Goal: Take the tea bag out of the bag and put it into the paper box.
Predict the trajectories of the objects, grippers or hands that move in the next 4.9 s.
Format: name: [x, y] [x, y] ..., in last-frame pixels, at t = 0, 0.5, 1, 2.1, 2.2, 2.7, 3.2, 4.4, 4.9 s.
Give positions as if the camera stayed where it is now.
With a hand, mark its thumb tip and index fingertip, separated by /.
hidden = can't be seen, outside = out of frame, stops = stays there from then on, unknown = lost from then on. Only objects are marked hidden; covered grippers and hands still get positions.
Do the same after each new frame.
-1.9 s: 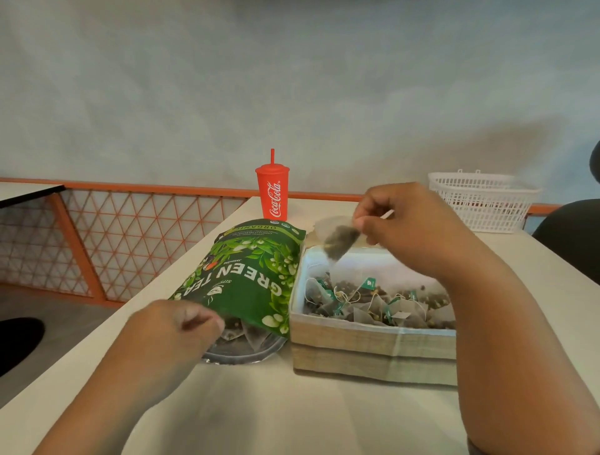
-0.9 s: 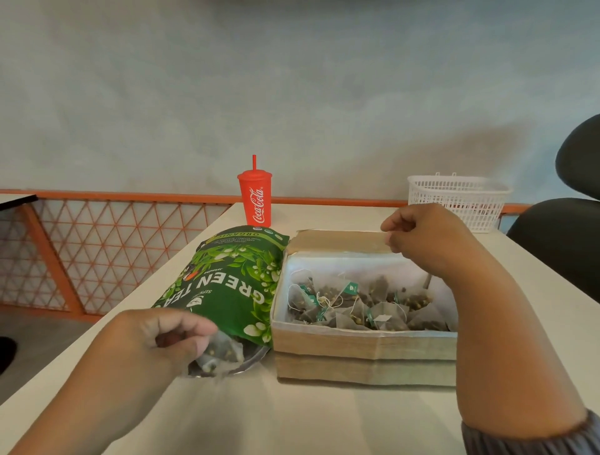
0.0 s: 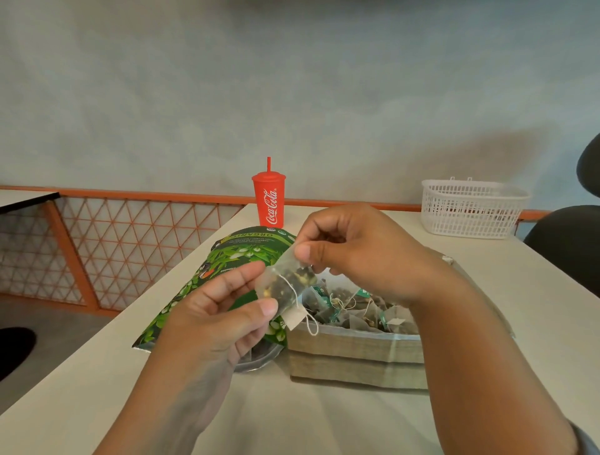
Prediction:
green tea pouch: [228, 277] [228, 277] [228, 277] [228, 277] [228, 277] [228, 277] [257, 287] [237, 273] [246, 271]
pyramid tea bag: [286, 283] [341, 251] [425, 250] hidden hidden hidden hidden hidden hidden
pyramid tea bag: hidden hidden hidden [300, 299] [304, 292] [439, 238] hidden hidden hidden
left hand: [286, 314]/[272, 268] [232, 351]/[242, 347] [237, 348]/[262, 347] [281, 280]/[282, 281] [279, 284]/[281, 279] [203, 337]/[220, 291] [209, 285]/[228, 268] [260, 298]/[270, 279] [248, 285]/[257, 290]
right hand: [289, 250]/[290, 262] [343, 226]/[341, 232] [429, 226]/[427, 221] [300, 275]/[304, 283] [308, 266]/[310, 276] [452, 220]/[447, 219] [444, 227]/[441, 224] [282, 271]/[253, 227] [264, 279]/[250, 273]

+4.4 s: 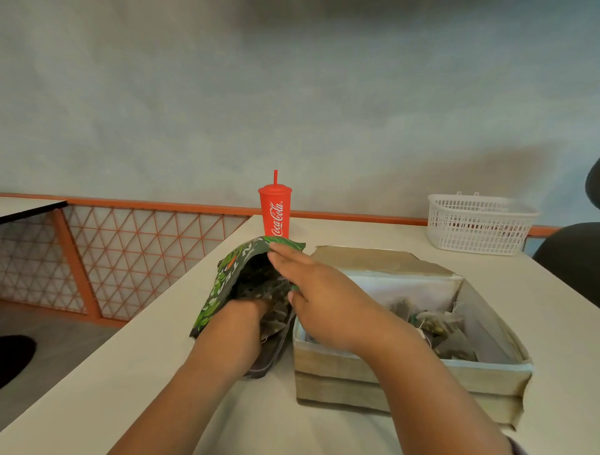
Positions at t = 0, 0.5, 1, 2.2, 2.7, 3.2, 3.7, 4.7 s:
green tea pouch: [246, 291] [255, 289] [255, 289] [247, 278] [246, 283] [241, 289] [241, 289] [254, 299]
pyramid tea bag: [272, 321] [269, 313] [346, 270] hidden hidden hidden hidden hidden
pyramid tea bag: hidden hidden hidden hidden hidden [248, 323] [282, 320] hidden
left hand: [266, 314]/[277, 295] [256, 303]/[266, 309] [234, 324]/[241, 315] [272, 305]/[284, 297] [272, 296]/[282, 274] [235, 322]/[240, 314] [255, 315]/[263, 309] [222, 292]/[246, 255]
right hand: [290, 289]/[261, 243] [272, 297]/[258, 291] [349, 248]/[351, 254] [302, 282]/[275, 238] [295, 283]/[270, 237] [272, 308]/[258, 276] [283, 292]/[280, 296] [282, 289]/[260, 287]

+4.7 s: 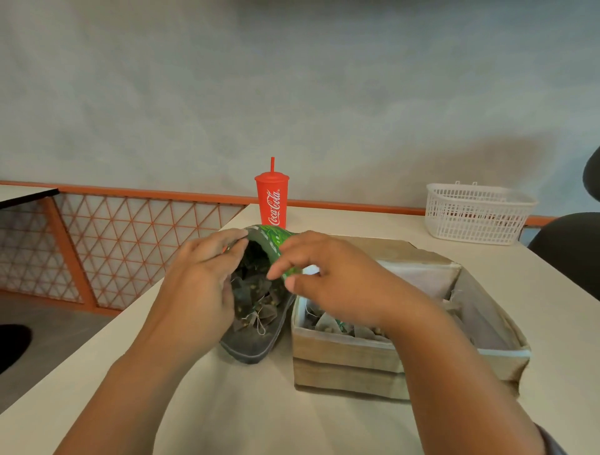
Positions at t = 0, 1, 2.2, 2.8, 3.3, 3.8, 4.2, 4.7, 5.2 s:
green tea pouch: [251, 286] [237, 278] [251, 282] [260, 281] [267, 278] [262, 277] [239, 275] [245, 279] [245, 279]
pyramid tea bag: hidden hidden [317, 265] [450, 317] hidden hidden hidden hidden hidden
pyramid tea bag: hidden hidden hidden hidden hidden hidden hidden [251, 309] [269, 298]
left hand: [218, 279]/[243, 242] [243, 305]/[248, 274] [238, 298]/[249, 293] [230, 296]/[234, 261] [242, 256]/[254, 218] [245, 281]/[261, 258] [266, 297]/[273, 281] [247, 286]/[251, 292] [259, 297]/[253, 265]
right hand: [280, 276]/[258, 273] [280, 270]/[254, 228] [323, 241]/[315, 243] [443, 290]/[418, 268] [353, 258]/[339, 252] [289, 273]/[268, 226] [285, 276]/[259, 230] [251, 301]/[242, 283] [270, 277]/[269, 278]

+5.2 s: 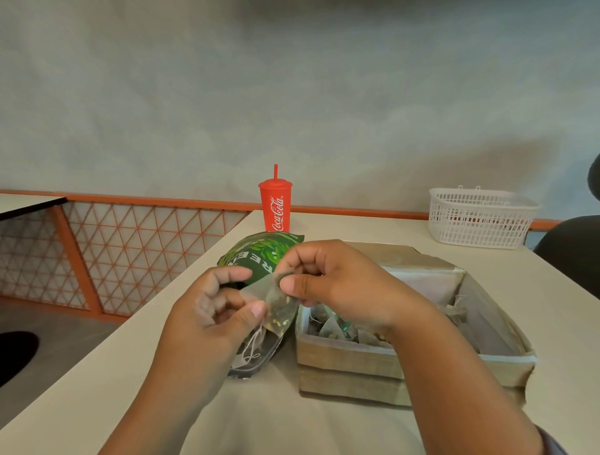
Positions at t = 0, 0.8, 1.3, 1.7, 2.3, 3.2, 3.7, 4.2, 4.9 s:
green tea pouch: [255, 272] [255, 272] [255, 272] [255, 272] [265, 287] [254, 282] [262, 280] [262, 280] [263, 288]
pyramid tea bag: [274, 305] [294, 304] [335, 289] [368, 305] hidden hidden hidden hidden hidden
pyramid tea bag: hidden hidden hidden hidden hidden hidden [261, 320] [294, 290] [440, 304]
left hand: [264, 303]/[257, 273] [285, 317]/[285, 318] [265, 311]/[273, 310] [222, 311]/[231, 294] [226, 278]/[257, 234] [266, 309]/[275, 298] [250, 292]/[256, 308] [260, 273]/[265, 288] [236, 304]/[242, 269]
right hand: [275, 284]/[274, 285] [294, 276]/[297, 286] [336, 264]/[335, 275] [363, 270]/[366, 283] [344, 271]/[325, 271] [301, 273]/[275, 234] [277, 287]/[265, 276] [293, 263]/[300, 274] [426, 274]/[425, 270]

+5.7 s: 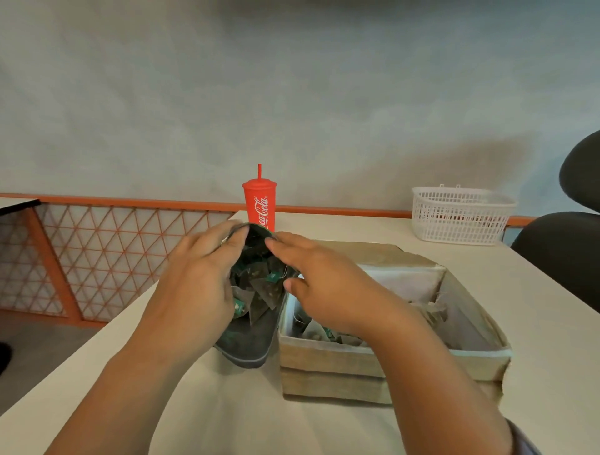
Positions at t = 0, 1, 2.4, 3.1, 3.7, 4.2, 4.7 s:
green tea pouch: [248, 286] [230, 279] [229, 288] stops
pyramid tea bag: hidden hidden hidden hidden [245, 311] [276, 305] [383, 295]
left hand: [219, 279]/[241, 229] [252, 290]/[254, 279] [231, 321]/[253, 304] [227, 331]/[242, 317] [226, 296]/[233, 285] [262, 313]/[249, 299] [252, 328]/[248, 298]
right hand: [281, 276]/[257, 232] [285, 282]/[247, 230] [310, 252]/[313, 257] [322, 271]/[311, 270] [252, 330]/[237, 286] [277, 273]/[280, 284] [377, 267]/[376, 266]

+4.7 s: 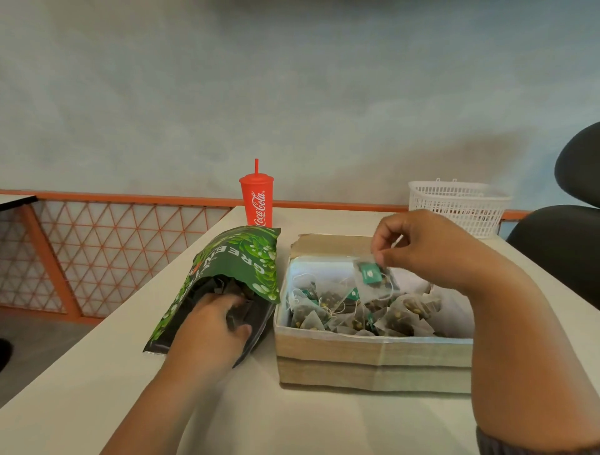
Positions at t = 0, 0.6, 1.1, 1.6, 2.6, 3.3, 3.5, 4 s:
green tea pouch: [225, 281] [225, 281] [225, 281] [225, 281] [240, 283] [225, 273] [224, 274] [233, 266]
pyramid tea bag: [375, 283] [384, 319] stops
pyramid tea bag: hidden hidden [254, 295] [297, 275] hidden hidden hidden hidden
left hand: [250, 319]/[245, 291] [238, 306]/[241, 290] [258, 305]/[244, 275] [252, 302]/[262, 273] [205, 272]/[224, 240] [249, 286]/[254, 254] [241, 296]/[237, 271] [255, 282]/[254, 275]
right hand: [372, 259]/[370, 257] [361, 260]/[353, 253] [286, 303]/[270, 274] [297, 258]/[306, 269] [280, 265]/[264, 265] [283, 266]/[248, 225] [282, 267]/[247, 224] [290, 268]/[258, 221]

